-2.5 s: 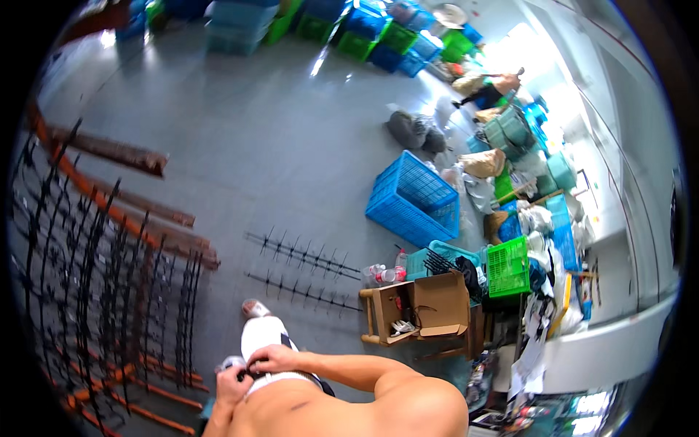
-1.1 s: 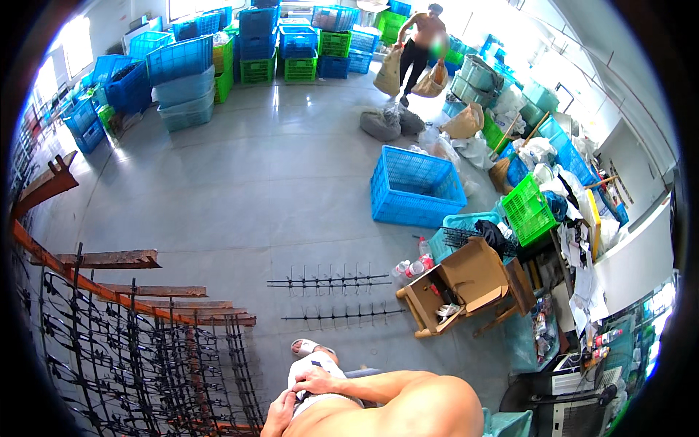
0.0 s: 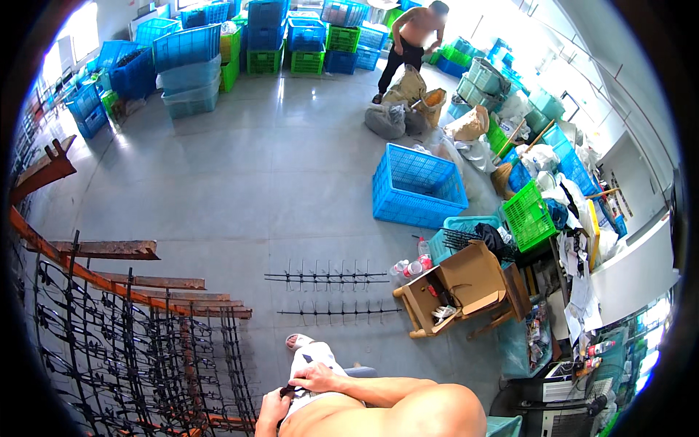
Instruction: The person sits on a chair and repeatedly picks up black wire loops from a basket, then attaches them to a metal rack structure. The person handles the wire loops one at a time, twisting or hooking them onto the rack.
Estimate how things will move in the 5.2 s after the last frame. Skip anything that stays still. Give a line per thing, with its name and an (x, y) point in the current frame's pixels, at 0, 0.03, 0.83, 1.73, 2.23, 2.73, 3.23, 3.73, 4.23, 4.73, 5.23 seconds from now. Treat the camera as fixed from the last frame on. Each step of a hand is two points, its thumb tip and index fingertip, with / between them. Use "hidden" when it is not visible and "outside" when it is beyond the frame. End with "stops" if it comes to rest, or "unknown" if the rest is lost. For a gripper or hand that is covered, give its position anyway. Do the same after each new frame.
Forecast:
left hand: (292, 393)/(288, 392) (292, 394)/(289, 394) (284, 398)/(288, 393) (287, 398)/(292, 396) (292, 397)/(296, 394) (301, 396)/(302, 387) (334, 411)/(337, 405) (334, 406)/(334, 403) (334, 401)/(333, 398) (341, 404)/(337, 398) (338, 406)/(335, 401)
right hand: (292, 382)/(294, 381) (293, 382)/(294, 381) (297, 380)/(302, 382) (305, 383)/(309, 383) (310, 383)/(314, 383) (309, 390)/(306, 386) (352, 399)/(353, 398) (265, 407)/(267, 404) (273, 401)/(276, 399) (282, 395)/(284, 391) (334, 395)/(332, 391)

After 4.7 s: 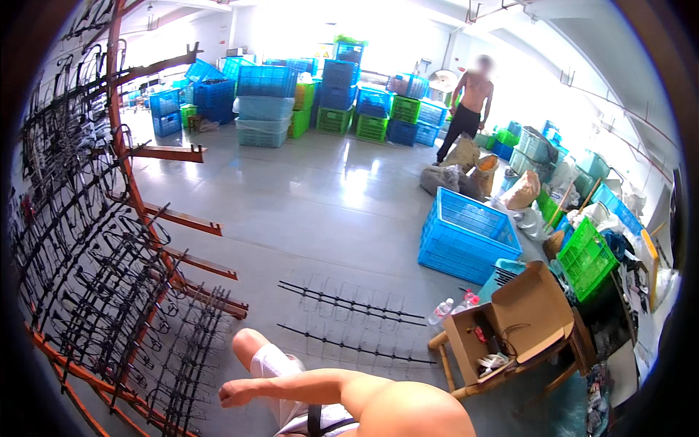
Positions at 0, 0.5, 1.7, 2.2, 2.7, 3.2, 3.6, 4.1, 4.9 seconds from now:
black metal rod with wire hooks: (200, 364) (200, 364) (200, 364) (200, 364) (200, 364) (212, 365) (220, 369) (221, 368) (229, 368)
right hand: (226, 405)/(233, 404) (303, 436)/(303, 431) (209, 346)/(215, 347) (232, 310)/(236, 312) (224, 307)/(226, 312) (233, 312)/(237, 316) (237, 313)/(240, 315) (239, 311)/(242, 314) (249, 312)/(253, 316)

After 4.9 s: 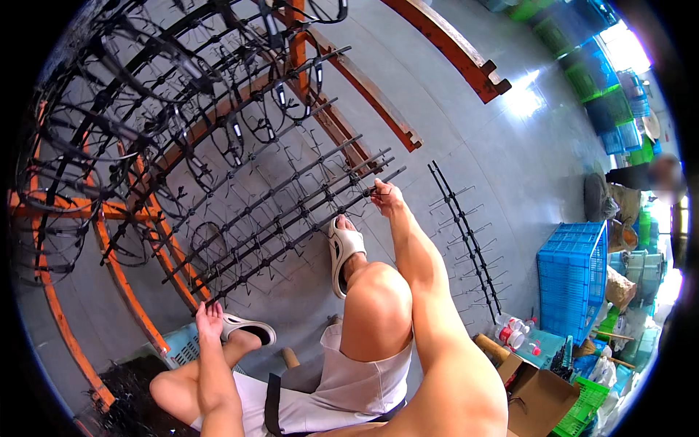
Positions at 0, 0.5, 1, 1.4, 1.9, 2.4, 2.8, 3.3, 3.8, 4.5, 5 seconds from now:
black metal rod with wire hooks: (304, 237) (292, 247) (284, 250) (299, 250) (302, 248) (324, 259) (333, 239) (267, 233) (249, 239) (241, 256) (240, 253)
left hand: (200, 301)/(206, 300) (215, 296)/(212, 298) (201, 303)/(200, 301) (220, 304)/(221, 303) (217, 306)/(216, 305) (230, 319)/(233, 317) (225, 325)/(227, 323) (158, 326)/(161, 318) (168, 292)/(167, 293) (169, 308)/(173, 308) (168, 296)/(181, 302)
right hand: (376, 177)/(375, 184) (390, 165)/(383, 168) (384, 165)/(376, 166) (389, 170)/(383, 176) (385, 175)/(387, 178) (405, 189)/(407, 191) (423, 162)/(418, 157) (382, 143)/(378, 151) (447, 159)/(445, 156) (304, 353)/(302, 343) (283, 397)/(278, 392)

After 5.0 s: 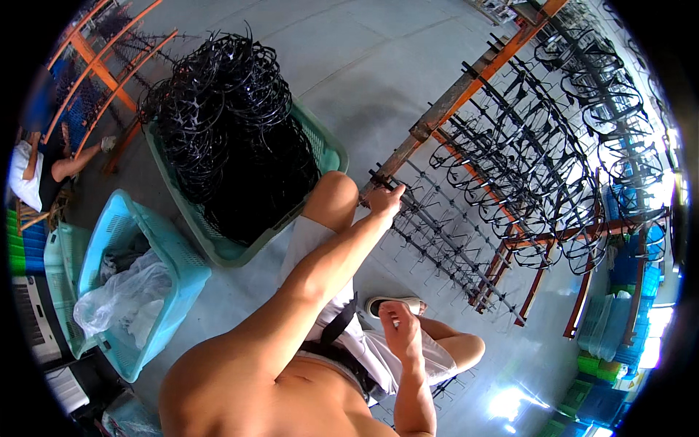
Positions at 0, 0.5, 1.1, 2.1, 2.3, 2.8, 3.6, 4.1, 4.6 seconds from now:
bunch of black wire loops: hidden hidden hidden (293, 191) (284, 201) (304, 225) (296, 253) (329, 207) (319, 214)
black wire loop: hidden hidden hidden hidden hidden hidden (485, 297) (417, 265) (413, 202)
left hand: (403, 184)/(398, 196) (304, 182)/(291, 173) (225, 207)/(225, 184) (254, 197)/(252, 181) (287, 219)/(299, 196) (305, 267)/(332, 227) (260, 320)/(310, 309) (373, 225)/(375, 207) (374, 225)/(370, 214)
right hand: (384, 313)/(385, 307) (380, 306)/(380, 301) (358, 288)/(360, 282) (291, 188)/(278, 191) (298, 181)/(288, 192) (339, 216)/(341, 209) (459, 314)/(449, 289) (431, 281)/(391, 238) (436, 191)/(431, 186)

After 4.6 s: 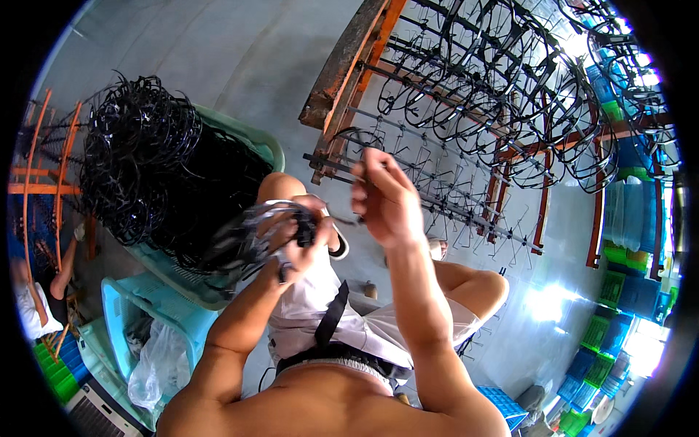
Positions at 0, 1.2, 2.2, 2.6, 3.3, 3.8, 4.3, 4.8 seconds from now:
bunch of black wire loops: (262, 240) (301, 260) (299, 241) (296, 241) (298, 219) (300, 212) (299, 237) (318, 288)
black wire loop: (362, 186) (367, 179) (354, 174) (357, 175) (361, 188) (360, 186) (377, 190) (377, 190)
left hand: (328, 225)/(318, 214) (353, 222)/(342, 212) (353, 219)/(345, 206) (346, 220)/(344, 207) (361, 215)/(351, 209) (364, 212)/(353, 209) (356, 252)/(352, 243) (323, 329)/(341, 320)
right hand: (386, 162)/(379, 156) (378, 160)/(379, 158) (361, 149)/(363, 151) (366, 150)/(367, 153) (370, 163)/(370, 163) (370, 161)/(372, 163) (357, 229)/(358, 205) (376, 296)/(381, 285)

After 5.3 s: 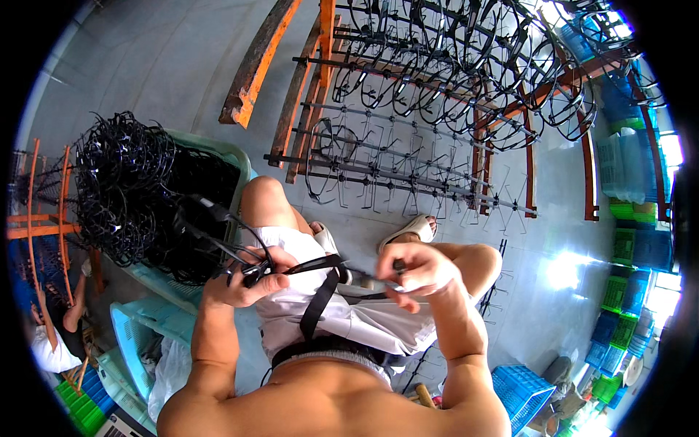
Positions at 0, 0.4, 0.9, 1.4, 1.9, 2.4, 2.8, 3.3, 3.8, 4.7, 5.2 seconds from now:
bunch of black wire loops: (232, 243) (300, 270) (311, 256) (310, 241) (291, 239) (310, 277) (268, 263) (348, 259) (350, 254) (350, 249) (349, 229)
black wire loop: (366, 279) (363, 173) (363, 173) (359, 182) (364, 174) stops
black wire loop: hidden hidden hidden hidden hidden (356, 281) (401, 276) (403, 180) stops
left hand: (286, 277)/(291, 261) (354, 237)/(344, 218) (365, 220)/(358, 213) (365, 212)/(361, 206) (357, 227)/(352, 220) (329, 304)/(355, 301) (334, 280)/(342, 256) (402, 230)/(396, 212) (400, 222)/(394, 208) (399, 217)/(395, 203) (406, 214)/(403, 211)
right hand: (414, 273)/(383, 270) (374, 151)/(373, 153) (370, 155)/(370, 157) (367, 165)/(369, 168) (369, 183)/(380, 162) (375, 282)/(374, 271) (454, 281)/(421, 271) (408, 165)/(407, 167) (411, 164)/(409, 166) (413, 169)/(412, 170) (410, 175)/(410, 177)

